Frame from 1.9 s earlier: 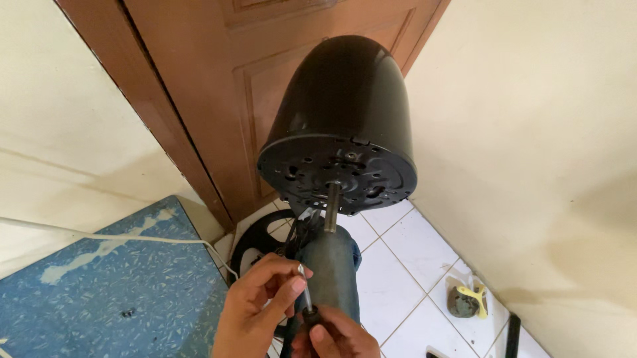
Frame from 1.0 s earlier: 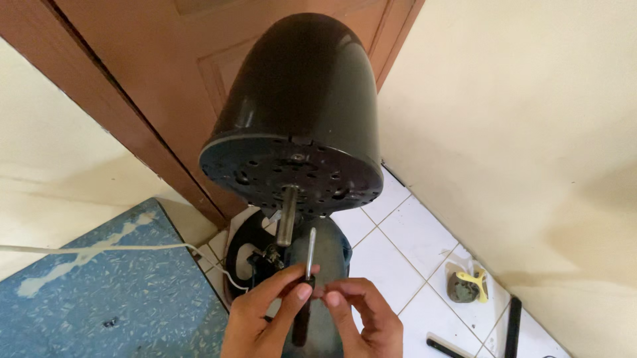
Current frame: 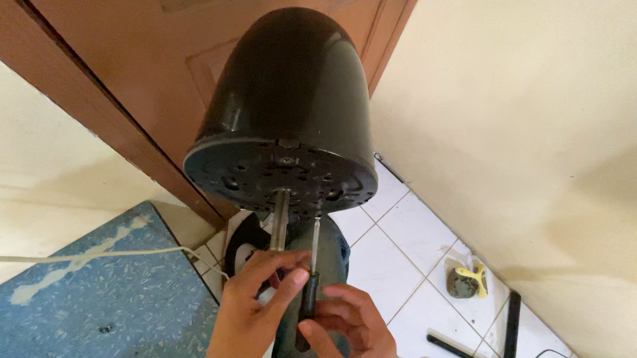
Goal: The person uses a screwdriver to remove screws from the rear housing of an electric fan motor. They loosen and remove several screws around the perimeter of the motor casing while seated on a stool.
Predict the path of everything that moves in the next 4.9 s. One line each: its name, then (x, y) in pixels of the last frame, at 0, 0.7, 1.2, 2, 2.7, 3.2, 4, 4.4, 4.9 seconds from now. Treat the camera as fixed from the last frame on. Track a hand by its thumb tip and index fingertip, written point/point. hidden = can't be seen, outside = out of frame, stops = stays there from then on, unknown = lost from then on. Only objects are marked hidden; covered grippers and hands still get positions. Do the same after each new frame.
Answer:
black-handled screwdriver: (312, 280) (341, 272) (332, 276) (328, 267) (332, 269) (330, 269) (324, 271) stops
left hand: (299, 269)/(302, 255) (269, 241)/(255, 232) (293, 202)/(352, 187) (315, 208)/(331, 198) stops
right hand: (305, 319)/(328, 284) (348, 292)/(359, 269) (325, 280)/(351, 271) (336, 272)/(319, 281) (326, 274)/(325, 265) (326, 272)/(341, 267) (343, 267)/(312, 278) (343, 266)/(311, 288) (346, 269)/(312, 281)

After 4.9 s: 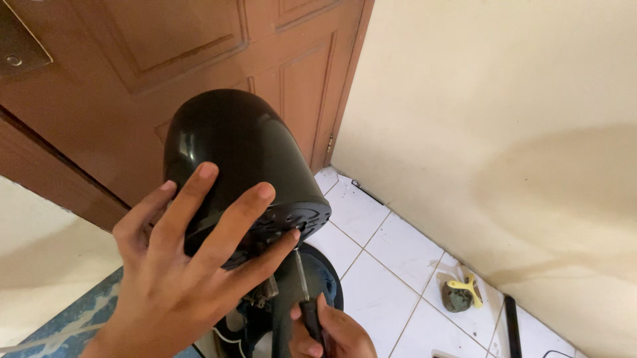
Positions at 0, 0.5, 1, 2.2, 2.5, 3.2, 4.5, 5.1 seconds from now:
right hand: (327, 297)/(297, 314) (309, 302)/(311, 295) (315, 298)/(302, 302) (328, 290)/(297, 311) (312, 298)/(317, 302) (324, 291)/(301, 306) (304, 308)/(311, 302) (315, 299)/(307, 305)

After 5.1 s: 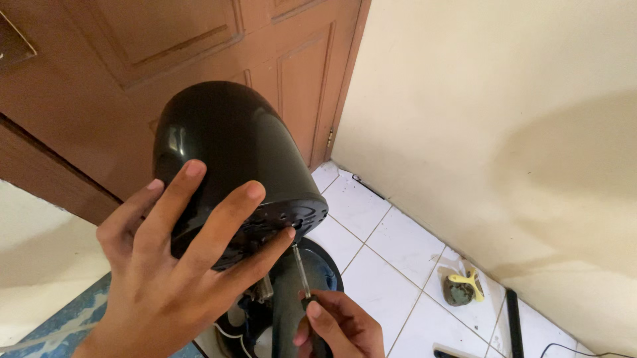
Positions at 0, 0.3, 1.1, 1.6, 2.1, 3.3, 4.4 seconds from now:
black-handled screwdriver: (308, 299) (309, 299) (311, 301) (346, 258) (328, 231) (337, 232) (336, 242)
left hand: (274, 246)/(281, 236) (272, 249)/(281, 238) (249, 245)/(277, 232) (186, 256)/(130, 210) (160, 243)/(137, 195) (185, 233)/(152, 179) (185, 235)/(151, 177)
right hand: (313, 296)/(305, 302) (319, 299)/(302, 299) (321, 297)/(304, 293) (315, 252)/(328, 221) (293, 217)/(315, 180) (305, 215)/(322, 188) (300, 227)/(324, 193)

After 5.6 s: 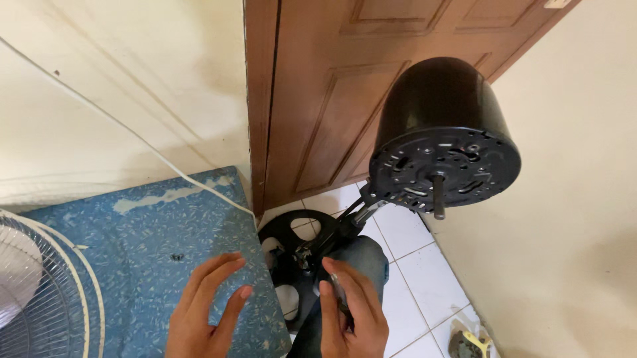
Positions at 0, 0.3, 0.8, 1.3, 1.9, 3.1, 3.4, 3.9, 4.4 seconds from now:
black-handled screwdriver: (341, 298) (311, 304) (280, 316) (243, 331) (211, 322) (162, 269) (170, 270) (170, 269) (178, 269)
left hand: (246, 288)/(240, 264) (221, 304)/(218, 285) (197, 323)/(191, 306) (176, 341)/(170, 324) (156, 326)/(147, 309) (141, 277)/(131, 259) (141, 278)/(136, 262) (136, 280)/(132, 264) (133, 275)/(129, 263)
right hand: (325, 283)/(331, 263) (297, 294)/(298, 276) (269, 308)/(268, 291) (230, 325)/(230, 311) (201, 320)/(201, 309) (162, 268)/(154, 255) (166, 268)/(159, 257) (163, 268)/(159, 258) (168, 269)/(166, 261)

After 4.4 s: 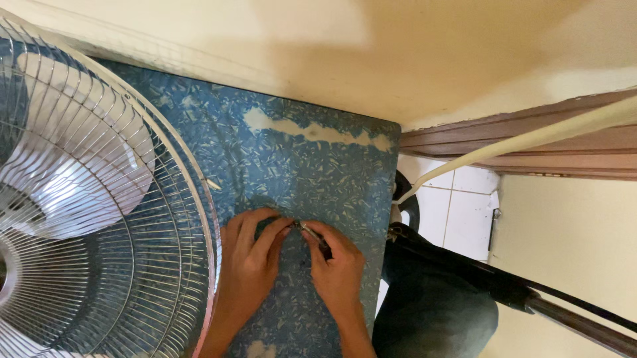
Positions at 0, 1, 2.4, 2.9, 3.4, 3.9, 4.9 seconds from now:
black-handled screwdriver: (318, 240) (365, 286) outside outside outside outside outside
small screw: (296, 224) (344, 268) outside outside outside outside outside
left hand: (283, 235)/(286, 220) (324, 282)/(325, 269) outside outside outside outside outside
right hand: (307, 233)/(308, 221) (346, 276)/(347, 265) outside outside outside outside outside

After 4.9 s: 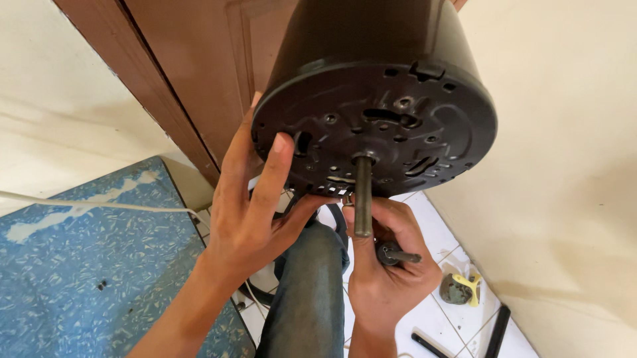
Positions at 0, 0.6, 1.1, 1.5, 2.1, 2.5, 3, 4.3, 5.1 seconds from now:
black-handled screwdriver: (392, 255) (455, 282) (429, 270) (394, 256) (407, 251) (403, 250) (398, 249) (359, 260) (352, 258)
black fan motor head on stand: (373, 85) (359, 93) (352, 90) (379, 89) (390, 94) (389, 94) (390, 93) (379, 86) (374, 86)
small screw: (349, 201) (404, 212) (371, 211) (347, 198) (350, 198) (351, 196) (352, 197) hidden hidden
left hand: (331, 189)/(283, 136) (343, 201)/(291, 148) (350, 201)/(301, 128) (346, 186)/(313, 129) (347, 188)/(318, 144) (343, 199)/(326, 140) (342, 196)/(323, 147) (339, 193)/(263, 107) (339, 198)/(261, 108)
right hand: (353, 211)/(359, 202) (400, 218)/(417, 216) (379, 218)/(399, 214) (352, 207)/(374, 220) (353, 207)/(378, 218) (353, 204)/(370, 205) (353, 204)/(368, 209) (330, 246)/(348, 238) (338, 266)/(352, 233)

